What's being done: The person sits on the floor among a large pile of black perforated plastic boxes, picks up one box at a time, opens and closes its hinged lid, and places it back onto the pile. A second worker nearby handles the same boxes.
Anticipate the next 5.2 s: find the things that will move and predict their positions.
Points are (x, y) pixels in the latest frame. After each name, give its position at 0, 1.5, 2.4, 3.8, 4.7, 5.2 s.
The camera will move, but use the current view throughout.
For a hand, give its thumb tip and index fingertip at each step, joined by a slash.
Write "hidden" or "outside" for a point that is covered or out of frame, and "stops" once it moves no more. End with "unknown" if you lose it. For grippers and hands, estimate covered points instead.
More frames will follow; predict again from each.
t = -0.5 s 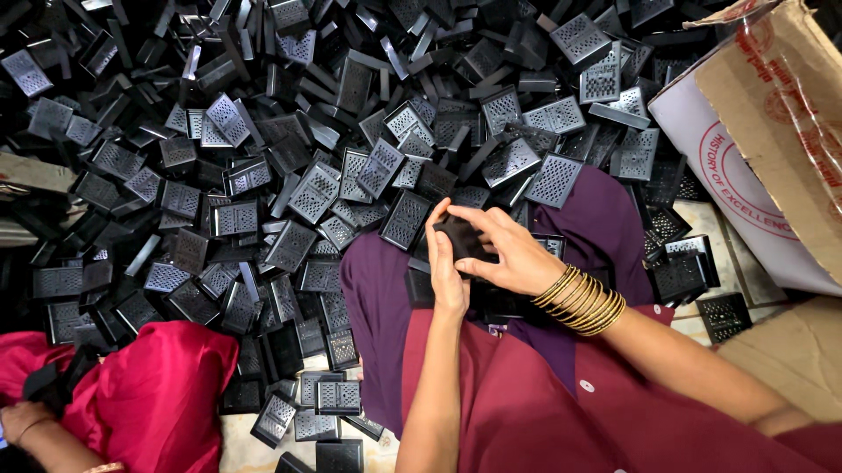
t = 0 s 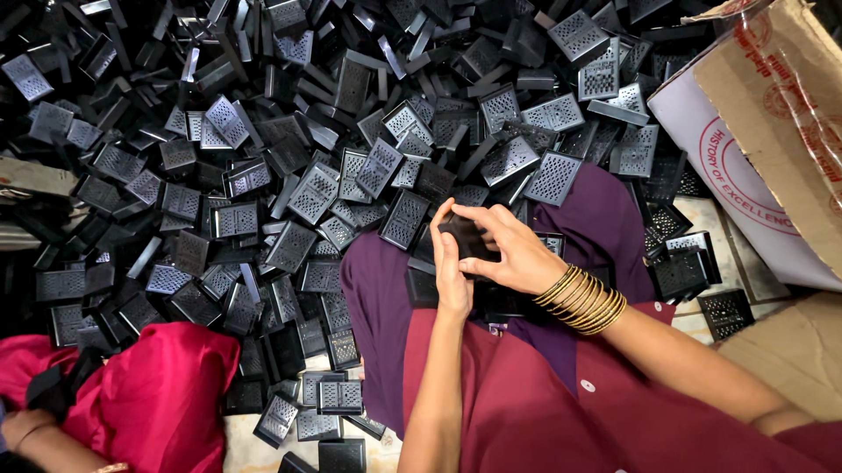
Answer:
black perforated plastic box: hidden hidden (459, 193) (397, 243) (407, 249) (401, 252)
black perforated plastic box: hidden hidden hidden (519, 220) (464, 277) (464, 277)
left hand: (440, 232)/(449, 202) (377, 248)/(393, 235) (427, 231)/(430, 194) (362, 243)/(373, 216) (372, 244)/(394, 214) (364, 249)/(385, 219)
right hand: (463, 267)/(459, 207) (796, 98)/(803, 87) (483, 190)/(483, 176) (536, 223)/(530, 203) (464, 107)/(463, 72) (511, 178)/(494, 160)

